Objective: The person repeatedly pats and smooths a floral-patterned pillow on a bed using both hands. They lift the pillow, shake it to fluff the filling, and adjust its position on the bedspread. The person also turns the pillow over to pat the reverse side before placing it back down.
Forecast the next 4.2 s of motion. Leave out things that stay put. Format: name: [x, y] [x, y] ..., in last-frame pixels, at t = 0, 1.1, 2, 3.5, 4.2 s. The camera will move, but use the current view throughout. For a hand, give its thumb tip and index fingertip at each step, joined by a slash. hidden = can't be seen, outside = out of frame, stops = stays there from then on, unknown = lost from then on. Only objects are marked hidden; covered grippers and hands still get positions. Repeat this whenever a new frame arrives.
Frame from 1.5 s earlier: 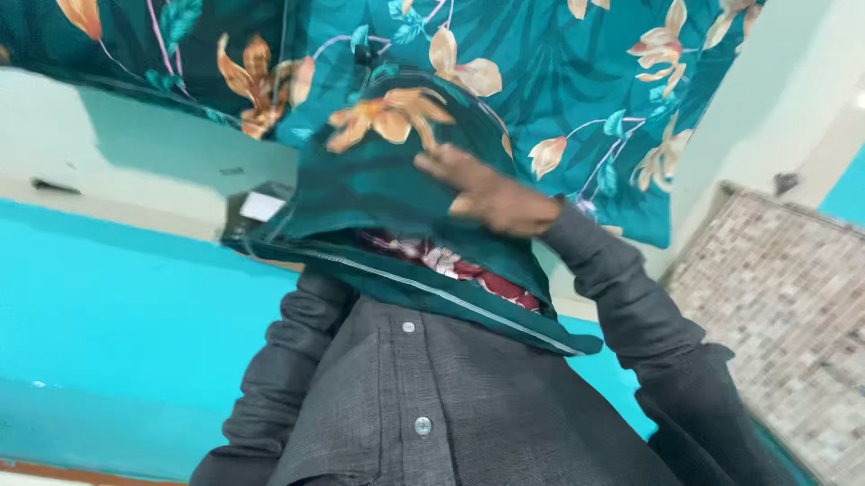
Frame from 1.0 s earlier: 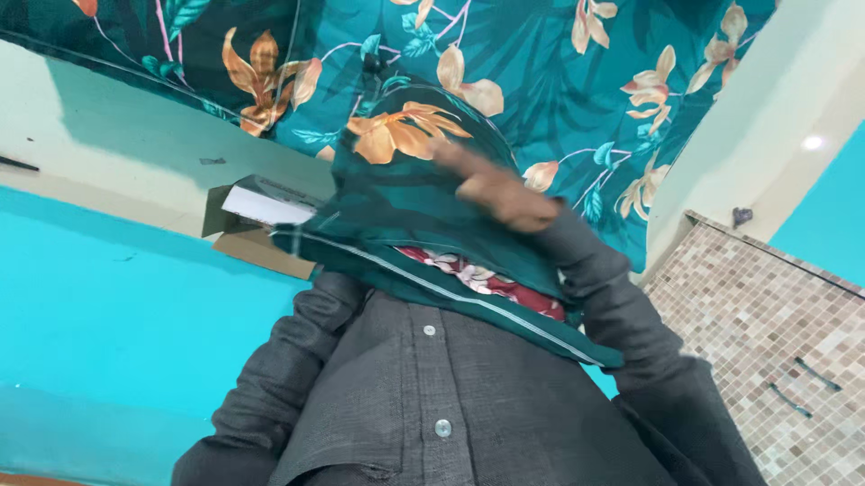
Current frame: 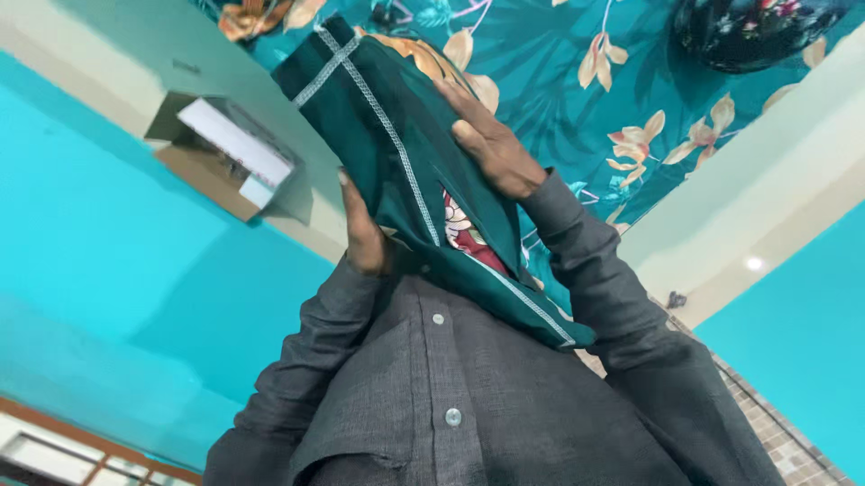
dark green floral pillow: [426, 189] [404, 179] [405, 192] [447, 131] [444, 121]
left hand: [340, 183]/[365, 151] [344, 211]/[356, 180] [363, 153]/[370, 119] [388, 177]/[383, 167] [309, 135]/[328, 129]
right hand: [458, 129]/[442, 85] [507, 165]/[498, 130] [419, 138]/[424, 94] [535, 143]/[516, 132] [560, 22]/outside

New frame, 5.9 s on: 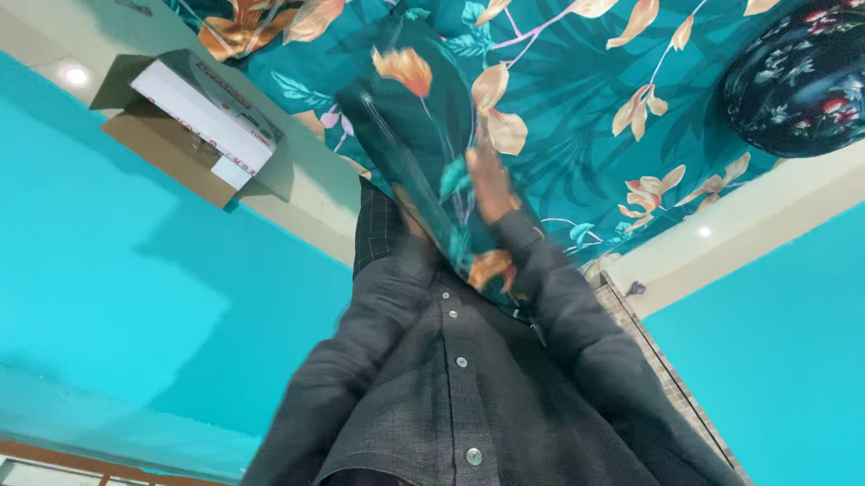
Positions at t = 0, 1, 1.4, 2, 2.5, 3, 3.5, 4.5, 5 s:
dark green floral pillow: [432, 169] [431, 147] [434, 191] [505, 267] [513, 305] [528, 340] [505, 288] [498, 258] [514, 221]
left hand: [363, 181]/[378, 162] [383, 126]/[404, 118] [419, 180]/[415, 135] [443, 317]/[420, 246] [425, 290]/[425, 239] [387, 293]/[386, 222] [387, 302]/[386, 256] [417, 222]/[423, 200] [499, 300]/[466, 237]
right hand: [495, 141]/[499, 113] [469, 79]/[469, 70] [505, 133]/[482, 68] [576, 252]/[542, 194] [596, 296]/[562, 226] [695, 358]/[658, 233] [663, 300]/[667, 227] [565, 184]/[543, 154] [577, 214]/[538, 189]

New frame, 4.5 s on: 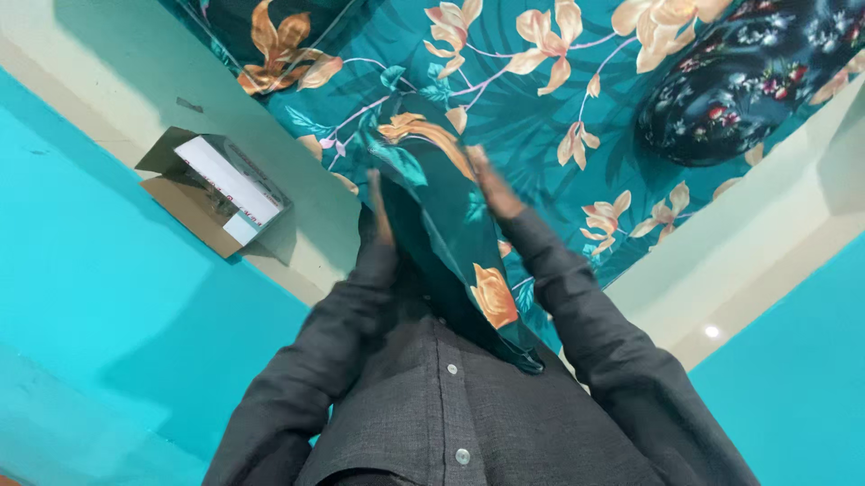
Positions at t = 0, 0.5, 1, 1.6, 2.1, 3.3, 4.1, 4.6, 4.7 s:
dark green floral pillow: [443, 229] [442, 171] [406, 152] [417, 190] [414, 201] [380, 172] [386, 182] [435, 213] [437, 220]
left hand: [364, 182]/[376, 178] [419, 217]/[396, 175] [399, 226]/[400, 204] [364, 217]/[380, 210] [328, 182]/[345, 170] [269, 117]/[285, 101] [329, 163]/[362, 119] [339, 133]/[366, 121] [348, 166]/[377, 152]
right hand: [493, 156]/[480, 142] [502, 174]/[472, 162] [477, 187]/[466, 163] [485, 179]/[475, 171] [482, 145]/[475, 130] [348, 73]/[346, 52] [439, 335]/[477, 277] [492, 306]/[508, 270] [506, 305]/[521, 272]

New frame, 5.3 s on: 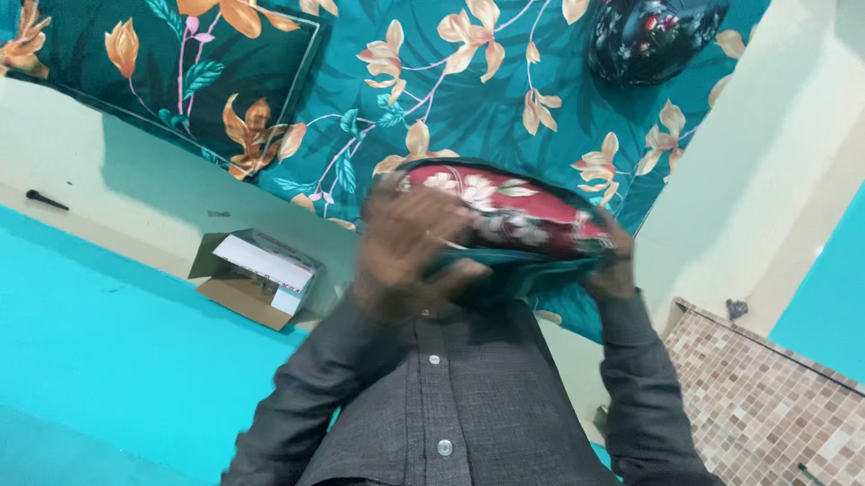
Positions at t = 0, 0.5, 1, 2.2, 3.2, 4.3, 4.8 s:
dark green floral pillow: [493, 236] [511, 242] [509, 242] [531, 252] [474, 219] [466, 218] [454, 202]
left hand: [471, 267]/[459, 219] [408, 222]/[392, 185] [382, 223]/[390, 211] [360, 215]/[369, 204] [261, 193]/[275, 178] [283, 157]/[292, 193] [266, 142]/[286, 174]
right hand: [560, 248]/[582, 206] [584, 280]/[610, 227] [607, 295]/[625, 263] [688, 288]/[699, 276] [636, 269]/[633, 261] [653, 220]/[646, 225] [621, 228]/[614, 218]

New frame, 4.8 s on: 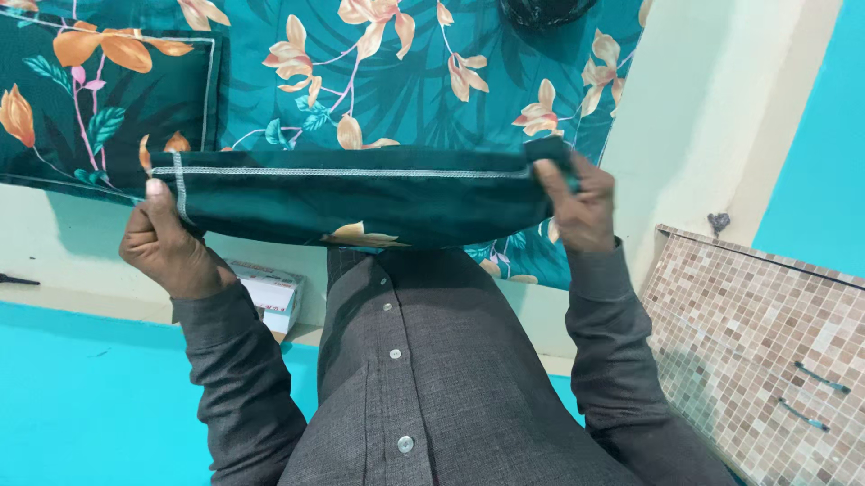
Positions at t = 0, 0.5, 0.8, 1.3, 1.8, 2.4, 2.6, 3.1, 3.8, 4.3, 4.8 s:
dark green floral pillow: [365, 196] [387, 207] [389, 215] [402, 234] [411, 235] [470, 216] [559, 225] [482, 192] [381, 167] [429, 158] [424, 186]
left hand: [151, 189]/[186, 215] [161, 203]/[192, 230] [194, 213]/[198, 237] [303, 308]/[206, 252] [258, 289]/[261, 250] [308, 300]/[317, 266] [387, 343]/[403, 315] [391, 294]/[389, 280] [313, 244]/[289, 236] [321, 210]/[309, 202] [331, 181]/[308, 169]
right hand: [547, 174]/[540, 165] [568, 181]/[561, 189] [553, 182]/[566, 153] [573, 280]/[632, 210] [572, 267]/[560, 227] [665, 220]/[653, 193] [773, 206]/[764, 182] [604, 79]/[584, 69] [403, 66]/[395, 28] [499, 227]/[505, 218] [524, 232]/[545, 227]

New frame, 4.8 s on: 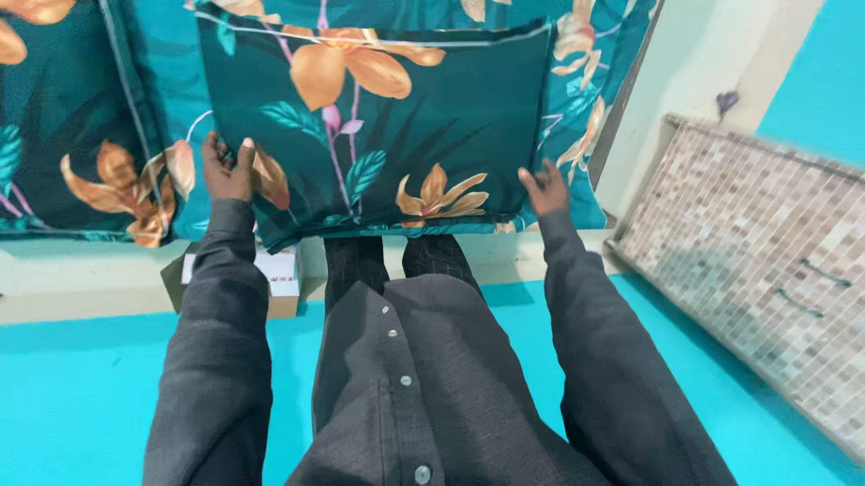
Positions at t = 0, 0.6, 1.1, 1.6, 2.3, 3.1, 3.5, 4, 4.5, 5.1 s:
dark green floral pillow: [378, 128] [368, 122] [375, 120] [384, 124] [366, 109] stops
left hand: [248, 144]/[214, 132] [256, 138]/[227, 124] [238, 144]/[240, 153] [215, 167]/[194, 171] [337, 77]/[293, 32] [323, 92]/[265, 48] [325, 85]/[268, 42] [328, 90]/[269, 42] [331, 90]/[274, 45] [440, 120]/[423, 65]
right hand: [519, 171]/[546, 156] [481, 142]/[516, 115] [402, 154]/[451, 86] [407, 157]/[453, 85] [437, 103]/[470, 75] [434, 102]/[470, 72] [398, 78]/[424, 32] [403, 79]/[427, 36] [430, 87]/[453, 45] [473, 121]/[503, 90]

